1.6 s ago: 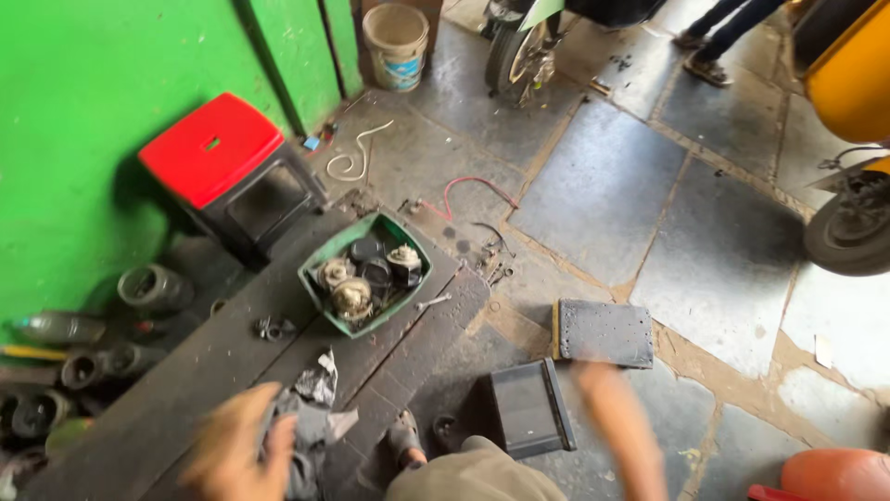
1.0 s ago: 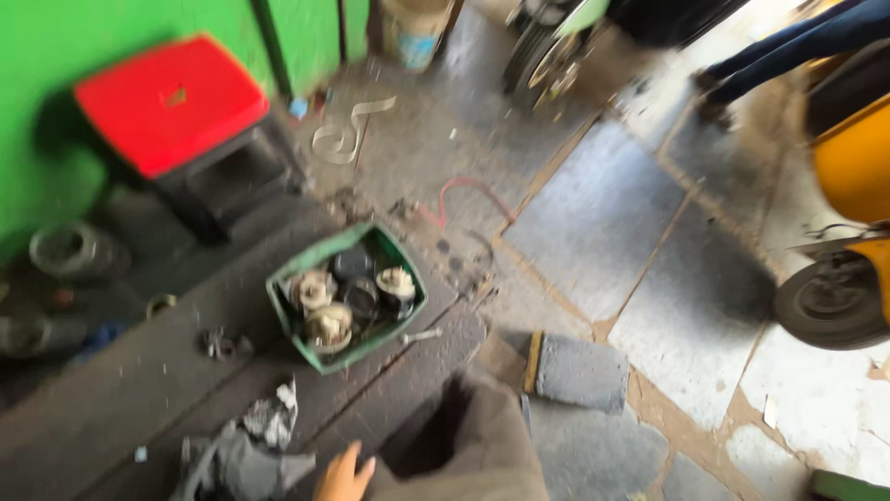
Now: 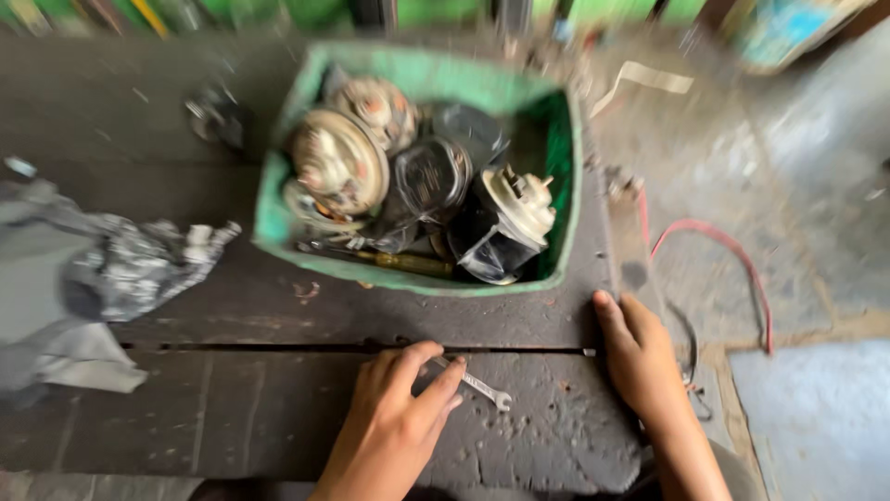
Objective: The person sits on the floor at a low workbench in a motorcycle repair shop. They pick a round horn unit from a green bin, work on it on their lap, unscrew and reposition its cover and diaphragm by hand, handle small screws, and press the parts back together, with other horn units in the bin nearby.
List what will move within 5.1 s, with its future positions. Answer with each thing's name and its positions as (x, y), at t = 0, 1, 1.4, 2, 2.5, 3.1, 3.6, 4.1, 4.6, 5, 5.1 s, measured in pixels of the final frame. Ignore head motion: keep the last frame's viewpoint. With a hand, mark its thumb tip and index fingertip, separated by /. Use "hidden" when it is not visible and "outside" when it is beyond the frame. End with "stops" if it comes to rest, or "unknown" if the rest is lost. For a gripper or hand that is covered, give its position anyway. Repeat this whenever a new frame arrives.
silver horn unit with black housing: (506, 223) (506, 223) (506, 223) (506, 223) (506, 223) (506, 223) (506, 223) (506, 209) (504, 213) (399, 397) (386, 417)
brass-toned round horn unit: (338, 164) (340, 145) (339, 159) (341, 157) (326, 135) (342, 140) (342, 153) (336, 174) stops
left hand: (457, 405)/(459, 363) (352, 146)/(317, 101) (347, 152)/(309, 114) (345, 151)/(312, 107) (331, 118)/(284, 66) (350, 123)/(308, 65) (379, 146)/(361, 113) (476, 207)/(470, 195) (476, 206)/(462, 200) (344, 377)/(328, 374) (338, 402)/(321, 400)
right hand: (600, 300)/(611, 331) (585, 247)/(578, 260) (596, 262)/(598, 265) (588, 264)/(590, 271) (586, 265)/(590, 274) (585, 264)/(588, 273) (581, 262)/(584, 269) (560, 194)/(575, 159) (509, 169)/(519, 151) (461, 388)/(434, 351) (441, 420)/(407, 392)

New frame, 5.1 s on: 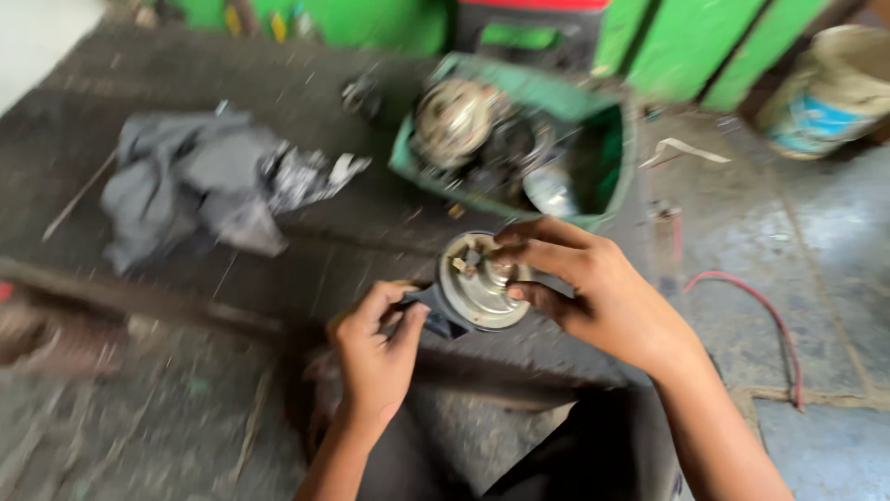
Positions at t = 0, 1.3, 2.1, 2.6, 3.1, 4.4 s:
silver horn unit with black housing: (478, 283) (459, 319) (460, 320) (460, 323) (462, 324) (462, 332)
left hand: (422, 303)/(411, 297) (408, 350)/(404, 330) (409, 352)/(404, 334) (410, 355)/(405, 334) (411, 358)/(406, 337) (407, 367)/(403, 365)
right hand: (518, 297)/(499, 263) (481, 345)/(479, 309) (484, 346)/(481, 311) (484, 347)/(481, 311) (484, 349)/(482, 312) (486, 370)/(487, 334)

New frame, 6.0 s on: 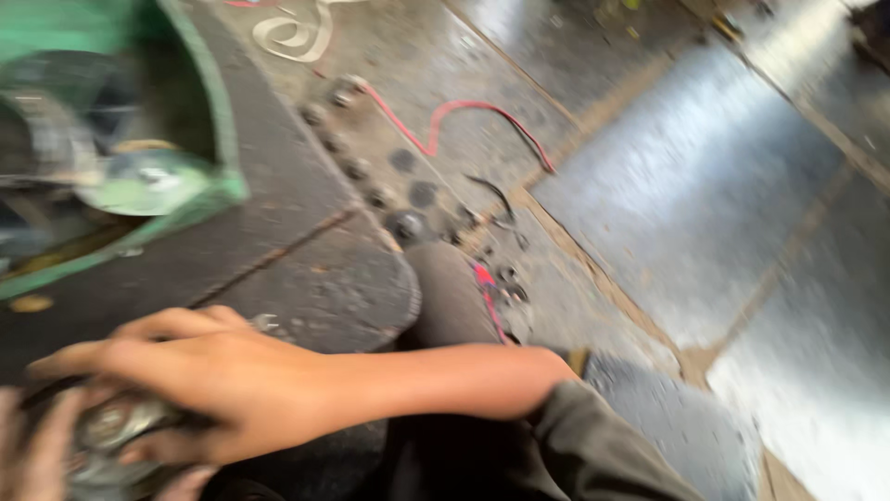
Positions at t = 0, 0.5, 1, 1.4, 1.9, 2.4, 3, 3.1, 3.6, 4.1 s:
silver horn unit with black housing: (111, 438) (175, 401) (173, 393) (170, 392) (182, 392) (180, 393) (185, 393) (180, 391) (178, 399) (183, 407)
shiny metal diaphragm disc: (146, 182) (146, 182) (147, 159) (157, 148) (175, 130) stops
black snail-shaped horn housing: (16, 165) (16, 165) (16, 165) (16, 165) (20, 123) (164, 149) stops
green plastic bin: (90, 146) (90, 146) (90, 146) (90, 146) (90, 146) (90, 146) (94, 79) (85, 94) (66, 175) (57, 187)
left hand: (175, 440)/(80, 372) (252, 420)/(145, 359) (252, 410)/(141, 355) (249, 409)/(137, 355) (259, 409)/(149, 358) (256, 403)/(145, 354) (256, 409)/(147, 354) (253, 408)/(148, 355) (252, 416)/(144, 363) (255, 426)/(149, 374)
right hand: (149, 454)/(73, 373) (204, 135)/(190, 120) (181, 189)/(145, 107) (134, 130)/(50, 56) (105, 186)/(17, 155) (19, 175)/outside (113, 158)/(81, 169) (127, 174)/(88, 186) (157, 256)/(108, 268) (61, 276)/(36, 286)

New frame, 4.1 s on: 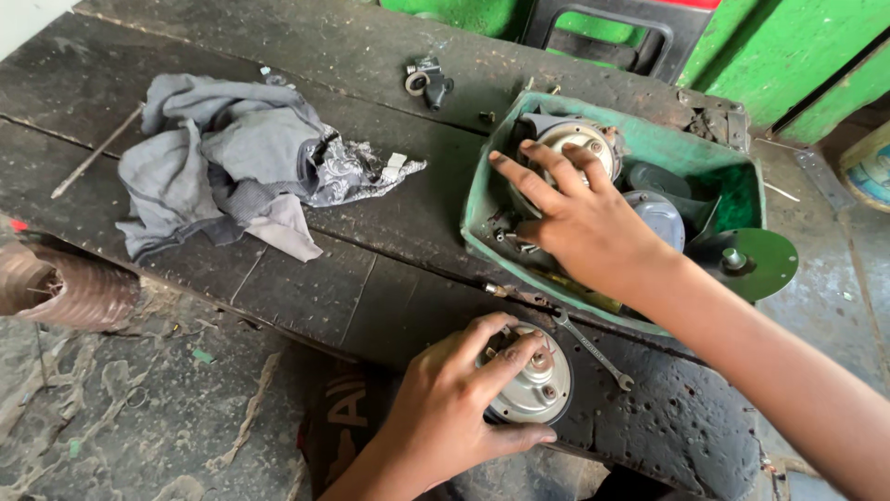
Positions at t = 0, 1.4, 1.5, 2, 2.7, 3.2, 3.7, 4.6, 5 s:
silver horn unit with black housing: (526, 376) (541, 365) (538, 367) (530, 366) (528, 354) stops
left hand: (546, 436)/(532, 339) (566, 430)/(553, 329) (560, 429)/(549, 335) (546, 426)/(545, 343) (546, 423)/(551, 343) (545, 411)/(542, 333) (546, 410)/(542, 330) (555, 412)/(541, 330) (548, 411)/(540, 329)
right hand: (540, 241)/(522, 232) (576, 239)/(562, 205) (591, 263)/(586, 236) (553, 427)/(553, 407) (581, 439)/(540, 415) (553, 410)/(534, 395) (554, 407)/(541, 390) (577, 417)/(547, 390) (575, 422)/(541, 393)

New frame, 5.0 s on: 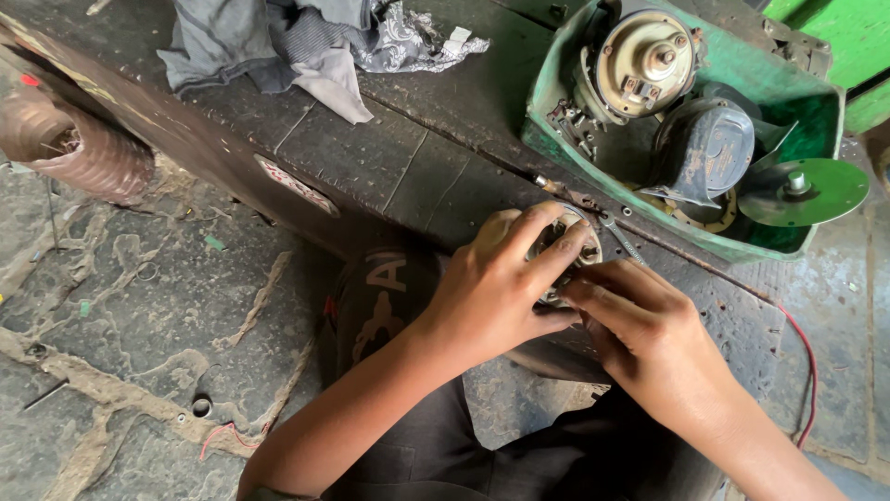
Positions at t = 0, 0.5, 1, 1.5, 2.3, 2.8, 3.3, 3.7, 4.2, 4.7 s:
small metal screw: hidden hidden (578, 299) (592, 283) (581, 287) (594, 293) (552, 304) stops
left hand: (568, 315)/(580, 228) (560, 315)/(583, 228) (573, 312)/(580, 225) (568, 324)/(574, 208) (563, 323)/(565, 220) (563, 317)/(562, 220) (554, 318)/(573, 222) (557, 316)/(579, 220) (558, 316)/(583, 223) (555, 322)/(577, 228)
right hand: (595, 325)/(569, 290) (592, 341)/(559, 300) (596, 314)/(596, 292) (602, 296)/(602, 280) (588, 294)/(593, 283) (596, 301)/(600, 290) (563, 314)/(568, 297) (566, 315)/(568, 299) (566, 310)/(572, 295) (563, 314)/(564, 293)

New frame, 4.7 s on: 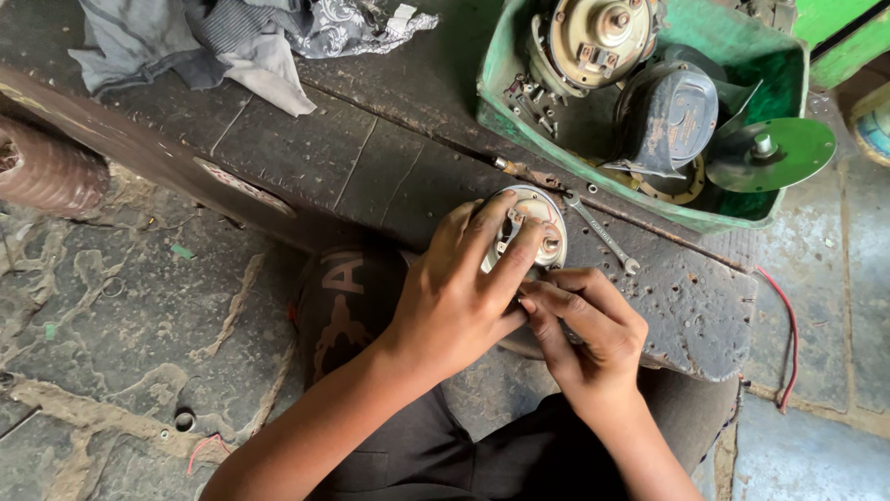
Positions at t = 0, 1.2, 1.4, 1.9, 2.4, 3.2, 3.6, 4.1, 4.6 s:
silver horn unit with black housing: (523, 237) (515, 235) (519, 234) (516, 235) (500, 232) (495, 220) (497, 224) (496, 217) (485, 206)
left hand: (524, 311)/(535, 216) (513, 295)/(521, 199) (522, 297)/(526, 197) (509, 306)/(532, 196) (498, 289)/(496, 182) (489, 289)/(473, 194) (489, 291)/(474, 198) (493, 284)/(474, 189) (481, 280)/(453, 177)
right hand: (530, 304)/(529, 283) (537, 321)/(517, 277) (538, 304)/(533, 280) (534, 301)/(529, 276) (514, 292)/(500, 258) (612, 187)/(601, 169) (580, 121)/(556, 120) (579, 126)/(564, 118) (527, 270)/(530, 252)

